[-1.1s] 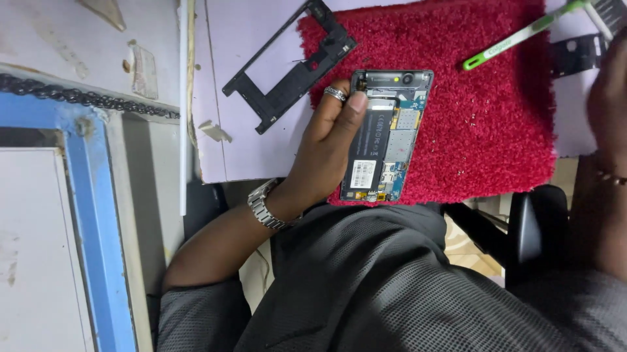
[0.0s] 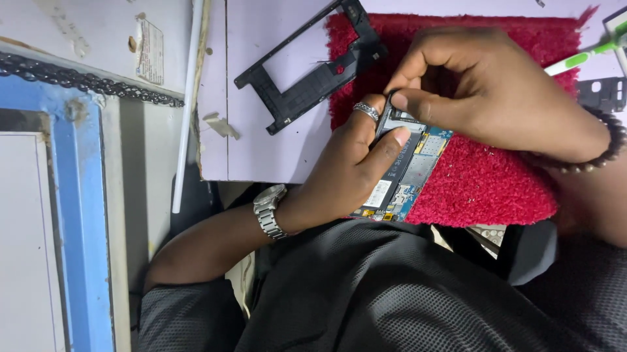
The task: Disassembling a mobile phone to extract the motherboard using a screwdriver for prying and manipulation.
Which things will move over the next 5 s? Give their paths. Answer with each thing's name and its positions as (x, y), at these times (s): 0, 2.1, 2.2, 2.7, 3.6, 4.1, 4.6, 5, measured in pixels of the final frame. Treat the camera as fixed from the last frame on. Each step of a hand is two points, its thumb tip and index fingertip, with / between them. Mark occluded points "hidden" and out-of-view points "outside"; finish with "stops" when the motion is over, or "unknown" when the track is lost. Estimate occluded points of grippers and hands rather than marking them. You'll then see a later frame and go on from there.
opened smartphone body: (404, 161) (387, 128) (377, 117) (356, 130) (354, 116) (362, 111) (358, 111) (353, 111)
black plastic phone midframe: (313, 68) hidden hidden (384, 96) (370, 100) (378, 99) (374, 95) (416, 77)
left hand: (405, 133)/(392, 134) (363, 114)/(362, 84) (349, 109)/(346, 78) (303, 106)/(324, 97) (303, 105)/(327, 83) (321, 101)/(335, 69) (354, 130)/(347, 90) (348, 127)/(337, 75)
right hand: (395, 99)/(394, 97) outside/(581, 32) outside (428, 126)/(432, 59) (395, 140)/(400, 73) (387, 152)/(401, 76) (368, 184)/(365, 117) (384, 160)/(409, 83)

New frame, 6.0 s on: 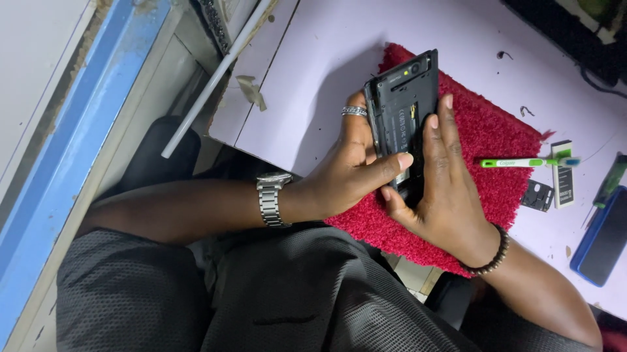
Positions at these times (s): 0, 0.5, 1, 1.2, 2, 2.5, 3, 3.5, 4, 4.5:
opened smartphone body: (399, 124) (399, 131) (405, 157) (411, 185) (408, 178) (398, 186) (397, 189) (396, 190) (397, 189) (401, 189)
black plastic phone midframe: (413, 119) (411, 127) (417, 158) (425, 186) (421, 183) (409, 192) (408, 195) (406, 197) (408, 196) (411, 196)
left hand: (405, 157)/(393, 93) (391, 134)/(390, 94) (389, 116)/(401, 120) (412, 148)/(405, 161) (422, 133)/(421, 144) (417, 152)/(402, 138) (414, 154)/(409, 140) (416, 159)/(424, 139) stops
right hand: (380, 187)/(430, 121) (371, 199)/(428, 124) (414, 201)/(438, 155) (463, 186)/(482, 150) (462, 160)/(452, 128) (436, 168)/(429, 167) (436, 164)/(429, 159) (434, 163)/(437, 159) (444, 161)/(434, 160) (441, 168)/(440, 147)

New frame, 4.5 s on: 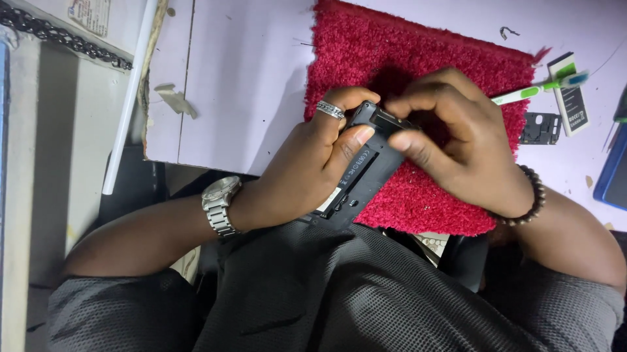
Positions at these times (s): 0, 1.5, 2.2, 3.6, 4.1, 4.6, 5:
right hand: (396, 134)/(393, 110) (396, 135)/(406, 126) (393, 137)/(403, 128) (407, 121)/(399, 121) (395, 129)/(396, 118) (397, 134)/(398, 139) (391, 158)/(400, 130)

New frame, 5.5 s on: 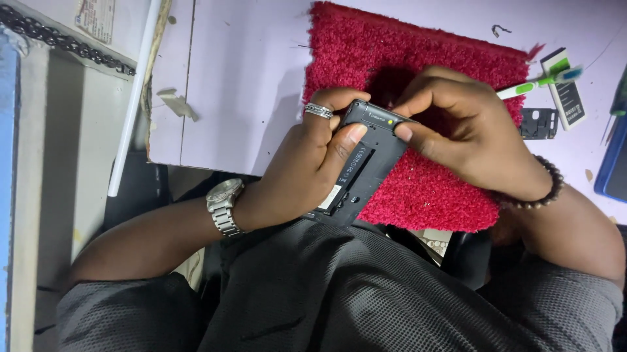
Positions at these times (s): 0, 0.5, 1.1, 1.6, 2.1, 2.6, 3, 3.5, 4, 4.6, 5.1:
black plastic phone midframe: (369, 168) (369, 169) (370, 170) (370, 170) (371, 171) (371, 170) (368, 171) (369, 171) (367, 173) (370, 172) (359, 181)
left hand: (358, 130)/(364, 100) (359, 130)/(365, 101) (358, 131)/(363, 101) (359, 132)/(365, 101) (359, 134)/(366, 104) (357, 133)/(365, 102) (359, 135)/(366, 106) (361, 134)/(366, 104) (361, 136)/(369, 107) (364, 137)/(371, 105) (351, 111)/(363, 95)
right hand: (398, 128)/(393, 121) (394, 127)/(389, 119) (399, 128)/(400, 104) (408, 122)/(400, 103) (403, 118)/(394, 106) (382, 151)/(396, 118) (395, 131)/(402, 113) (402, 118)/(389, 114) (387, 135)/(407, 134) (388, 136)/(400, 133) (414, 186)/(390, 153)

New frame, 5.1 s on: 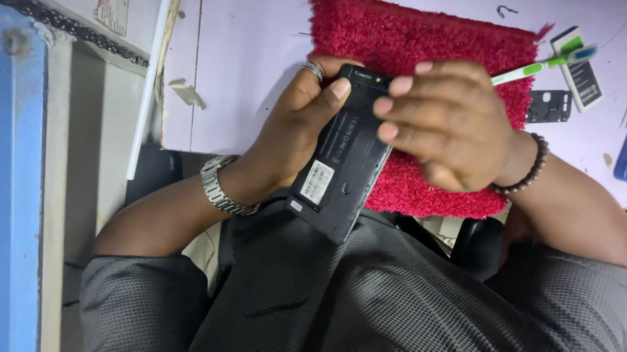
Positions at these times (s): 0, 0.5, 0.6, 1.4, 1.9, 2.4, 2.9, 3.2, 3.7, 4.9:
opened smartphone body: (347, 152) (348, 168) (348, 171) (369, 115) (381, 95) (370, 103) (401, 100) (392, 103) (377, 103) (386, 99)
black plastic phone midframe: (357, 158) (358, 174) (358, 177) (374, 121) (387, 98) (380, 106) (409, 105) (403, 106) (390, 103) (386, 95)
left hand: (346, 88)/(360, 75) (362, 105)/(380, 102) (363, 108)/(380, 109) (283, 160)/(364, 95) (369, 135)/(356, 104) (381, 148)/(376, 132) (356, 102)/(364, 94) (361, 122)/(362, 115) (367, 128)/(366, 124) (348, 80)/(361, 51)
right hand: (411, 162)/(387, 129) (401, 142)/(394, 149) (398, 143)/(393, 150) (452, 108)/(445, 94) (449, 98)/(461, 85) (402, 113)/(400, 112) (443, 104)/(437, 103) (420, 101)/(436, 109) (401, 161)/(410, 146) (412, 112)/(409, 102)

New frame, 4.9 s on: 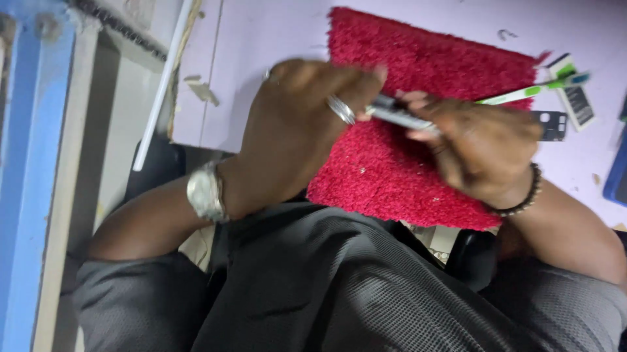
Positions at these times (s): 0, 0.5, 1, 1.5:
black plastic phone midframe: (397, 110) (396, 96) (394, 99) (407, 119)
left hand: (361, 93)/(377, 67) (363, 100)/(368, 96) (369, 115)/(374, 108) (391, 148)/(393, 125)
right hand: (421, 127)/(418, 118) (410, 123)/(437, 94) (417, 129)/(420, 116) (438, 154)/(419, 131)

